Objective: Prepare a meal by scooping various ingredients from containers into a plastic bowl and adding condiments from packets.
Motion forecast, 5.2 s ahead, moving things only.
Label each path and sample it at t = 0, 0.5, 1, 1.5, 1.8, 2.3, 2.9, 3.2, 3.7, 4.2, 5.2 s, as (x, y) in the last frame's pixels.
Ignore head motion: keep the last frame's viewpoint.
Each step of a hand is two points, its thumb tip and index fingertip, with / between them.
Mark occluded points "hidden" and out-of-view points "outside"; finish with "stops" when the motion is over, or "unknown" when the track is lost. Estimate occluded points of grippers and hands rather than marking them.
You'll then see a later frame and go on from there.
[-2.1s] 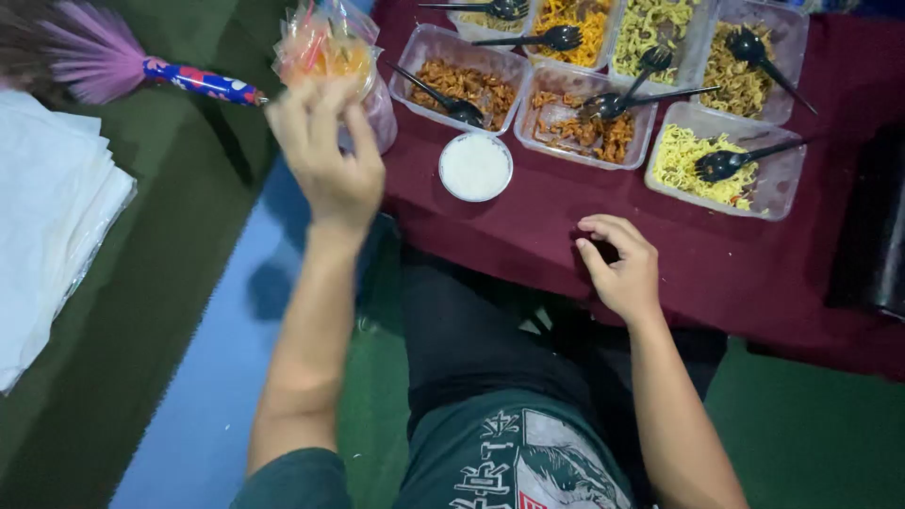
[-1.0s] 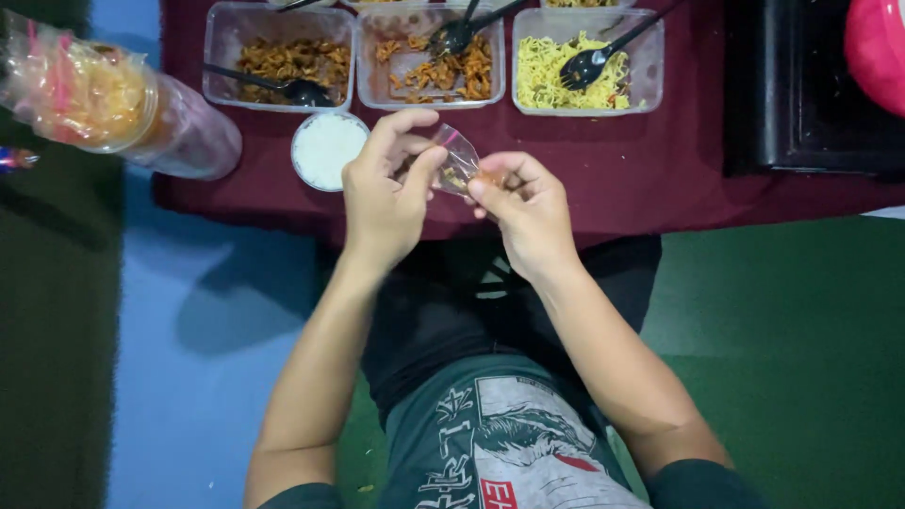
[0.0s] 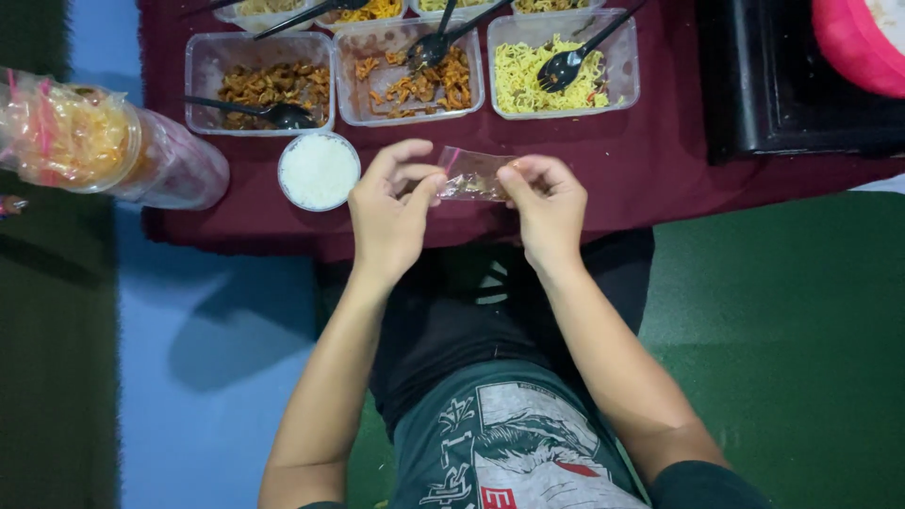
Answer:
small clear zip bag: (477, 177) (504, 187) (500, 209) (512, 216) (511, 185) (516, 178) (483, 174) (475, 166) (472, 160) (453, 166) (422, 189)
black plastic spork: (584, 51) (584, 51) (584, 51) (584, 51) (584, 51) (584, 51) (586, 44) (603, 49) (614, 52) (586, 120) (567, 183)
left hand: (440, 175)/(429, 145) (504, 205)/(504, 199) (490, 208)/(489, 202) (490, 218)/(494, 210) (497, 184)/(499, 180) (508, 199)/(511, 193) (482, 189)/(474, 187) (478, 180)/(468, 177) (476, 176)/(464, 170) (451, 180)/(448, 172) (424, 203)/(418, 200)
right hand: (501, 169)/(517, 166) (501, 196)/(508, 183) (510, 200)/(512, 193) (527, 202)/(521, 193) (516, 211)/(525, 180) (529, 181)/(529, 168) outside outside/(647, 0) (655, 36)/(646, 29) (589, 121)/(586, 111) (589, 189)/(582, 185)

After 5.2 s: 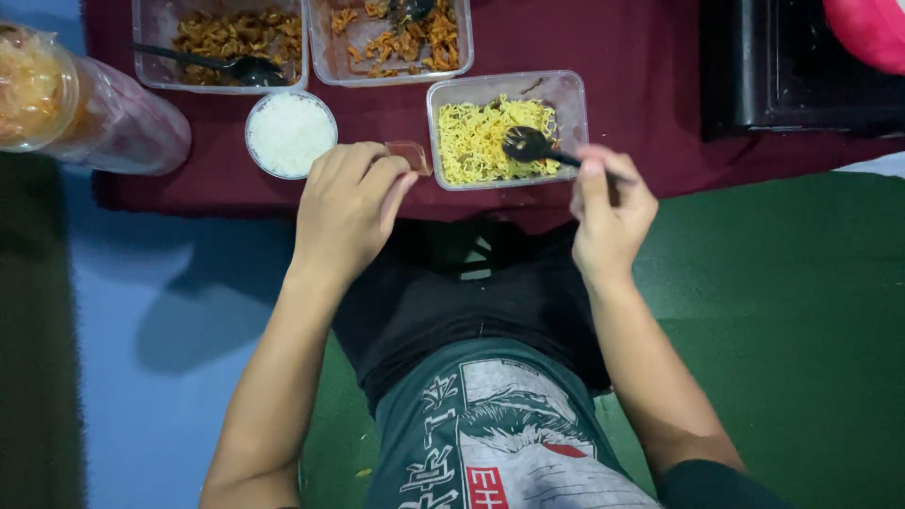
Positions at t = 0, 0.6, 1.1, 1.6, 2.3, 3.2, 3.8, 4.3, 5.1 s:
small clear zip bag: (407, 158) (437, 157) (444, 151) (444, 148) (445, 151) (448, 147) (447, 148) (418, 105) (418, 118)
black plastic spork: (561, 157) (564, 146) (568, 140) (557, 130) (550, 141) (560, 132) (552, 128) (544, 130) (558, 117)
left hand: (409, 175)/(402, 171) (428, 173)/(425, 168) (436, 168)/(433, 164) (436, 170)/(434, 163) (437, 170)/(433, 165) (439, 168)/(436, 163) (437, 167)/(433, 160) (419, 121)/(412, 117) (426, 134)/(417, 128)
right hand: (584, 163)/(577, 159) (601, 138)/(577, 138) (597, 131)/(576, 129) (596, 126)/(573, 121) (581, 135)/(558, 137) (585, 129)/(568, 137) (589, 126)/(572, 118) (575, 124)/(559, 118) (596, 110)/(578, 107)

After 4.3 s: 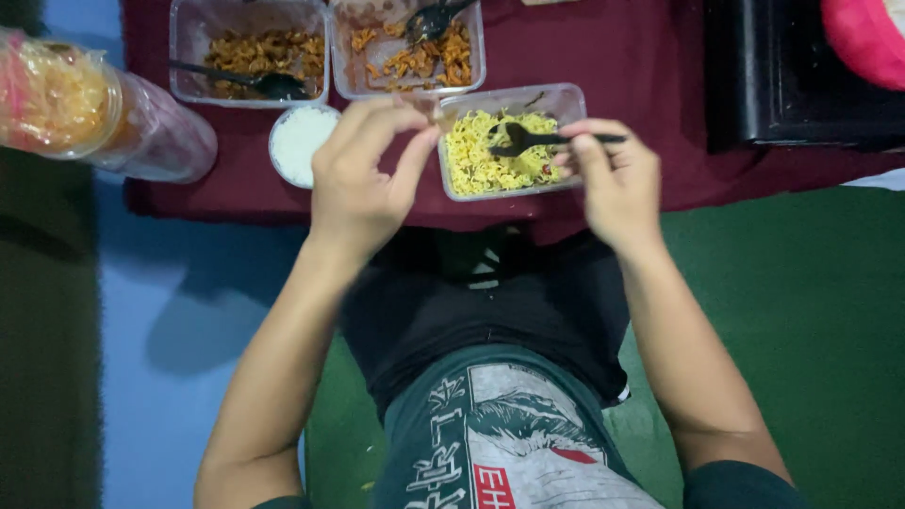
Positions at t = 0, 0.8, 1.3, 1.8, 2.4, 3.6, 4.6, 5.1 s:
small clear zip bag: (431, 113) (431, 125) (466, 146) (463, 142) (461, 132) (501, 141) (500, 136) hidden
black plastic spork: (552, 139) (564, 127) (576, 160) (564, 157) (547, 155) (609, 112) (593, 107) (575, 117)
left hand: (433, 128)/(426, 125) (439, 141)/(430, 135) (460, 161)/(455, 155) (464, 161)/(457, 156) (460, 155)/(452, 147) (502, 151)/(493, 147) stops
right hand: (581, 132)/(565, 127) (602, 120)/(584, 117) (593, 147)/(580, 144) (592, 156)/(581, 147) (574, 155)/(561, 144) (636, 109)/(622, 104) (614, 106)/(601, 99) (588, 111)/(574, 105)

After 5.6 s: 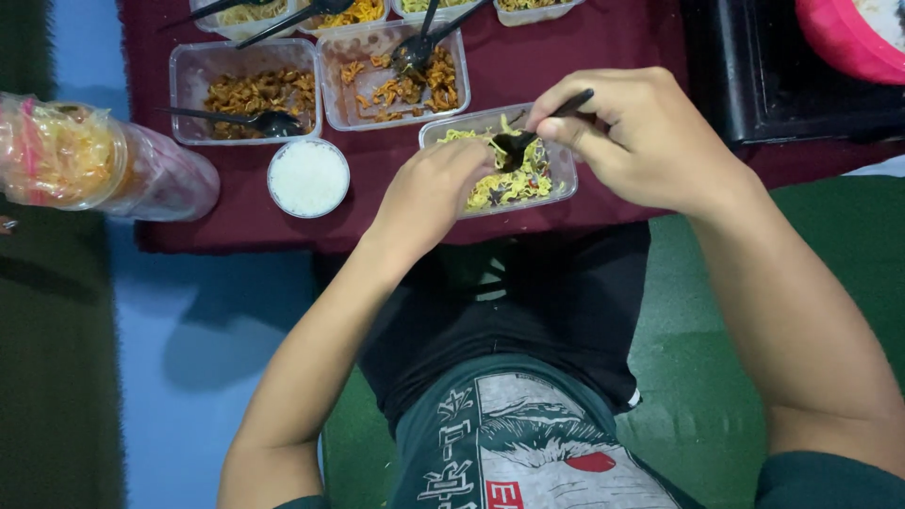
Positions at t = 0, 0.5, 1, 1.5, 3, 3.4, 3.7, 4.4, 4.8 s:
small clear zip bag: hidden hidden hidden hidden (451, 160) (454, 158) (450, 153) (476, 143) (477, 166)
black plastic spork: (537, 129) (522, 135) (532, 134) (527, 137) (551, 146) (533, 157) (543, 147) (585, 123) (563, 133)
left hand: (487, 169)/(484, 168) (487, 164)/(489, 153) (475, 178)/(481, 170) (478, 182)/(481, 175) (441, 175)/(444, 171) (443, 176)/(444, 173) (439, 171)/(441, 169) (467, 162)/(466, 158) (474, 170)/(467, 173)
right hand: (540, 130)/(528, 129) (521, 137)/(501, 134) (540, 130)/(524, 126) (537, 128)/(521, 129) (571, 138)/(561, 131) (549, 154)/(539, 145) (567, 148)/(557, 139) (632, 116)/(614, 107) (585, 125)/(572, 120)

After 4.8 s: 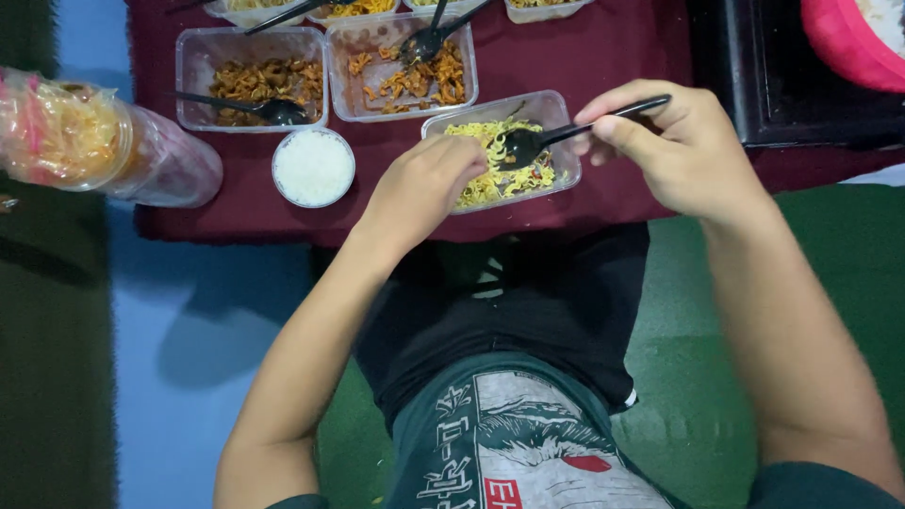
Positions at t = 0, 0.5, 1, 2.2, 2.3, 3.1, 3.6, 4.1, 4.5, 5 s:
small clear zip bag: (484, 161) (490, 169) (496, 177) (486, 167) (485, 167) (475, 167) (478, 164) (492, 172) (498, 177) (490, 180)
black plastic spork: (571, 130) (536, 127) (523, 121) (573, 152) (565, 155) (556, 162) (575, 158) (605, 133) (572, 132) (521, 116)
left hand: (480, 165)/(474, 168) (488, 177)/(496, 168) (481, 184)/(489, 169) (466, 167)/(470, 161) (467, 167)/(469, 162) (459, 174)/(465, 170) (461, 166)/(465, 161) (488, 173)/(482, 171) (494, 177)/(493, 175) (483, 170)/(483, 170)
right hand: (594, 122)/(581, 117) (525, 131)/(515, 131) (521, 113)/(518, 112) (586, 155)/(576, 144) (578, 161)/(568, 147) (565, 163)/(556, 151) (599, 156)/(587, 148) (618, 126)/(607, 122) (560, 132)/(544, 128) (505, 113)/(500, 121)

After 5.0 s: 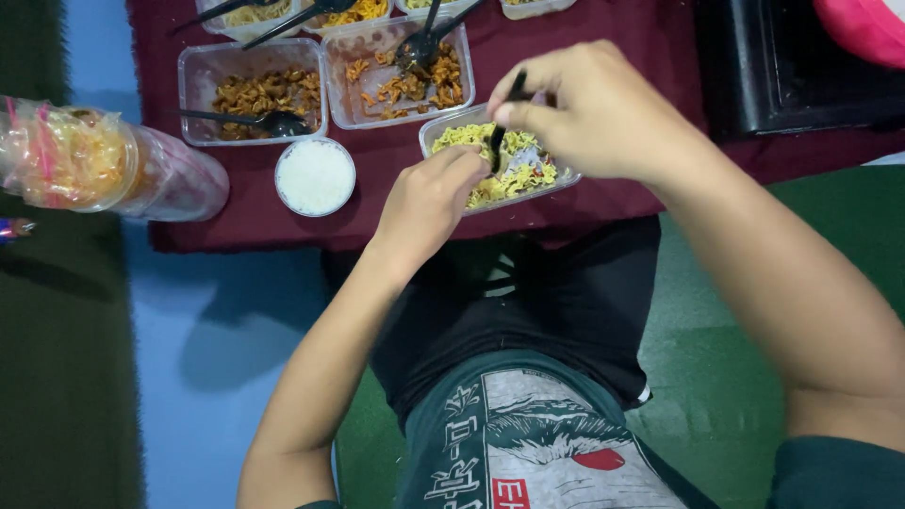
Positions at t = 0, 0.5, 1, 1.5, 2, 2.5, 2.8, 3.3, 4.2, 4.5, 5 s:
small clear zip bag: (488, 181) (484, 176) (483, 178) (476, 158) (480, 151) (454, 163) (419, 177) (400, 222) (398, 185) (392, 170) (374, 185)
black plastic spork: (503, 123) (501, 125) (507, 129) (553, 135) (535, 189) stops
clear tub of yellow noodles: (499, 154) (499, 154) (499, 154) (499, 154) (499, 154) (499, 154) (499, 154) (499, 154) (535, 143) (543, 138) (533, 144)
left hand: (481, 172)/(480, 172) (479, 169)/(479, 166) (468, 186)/(477, 174) (476, 160)/(458, 167) (472, 150)/(469, 147) (450, 157)/(442, 133) (416, 171)/(408, 164) (393, 213)/(388, 207) (389, 159)/(393, 165) (406, 180)/(390, 180) (374, 191)/(359, 205)
right hand: (497, 115)/(493, 123) (503, 127)/(498, 128) (514, 121)/(508, 118) (580, 117)/(568, 111) (566, 165)/(592, 112) (469, 138)/(470, 135) (418, 156)/(425, 160) (404, 202)/(410, 206) (529, 176)/(541, 209) (533, 183)/(527, 191) (497, 203)/(506, 193)

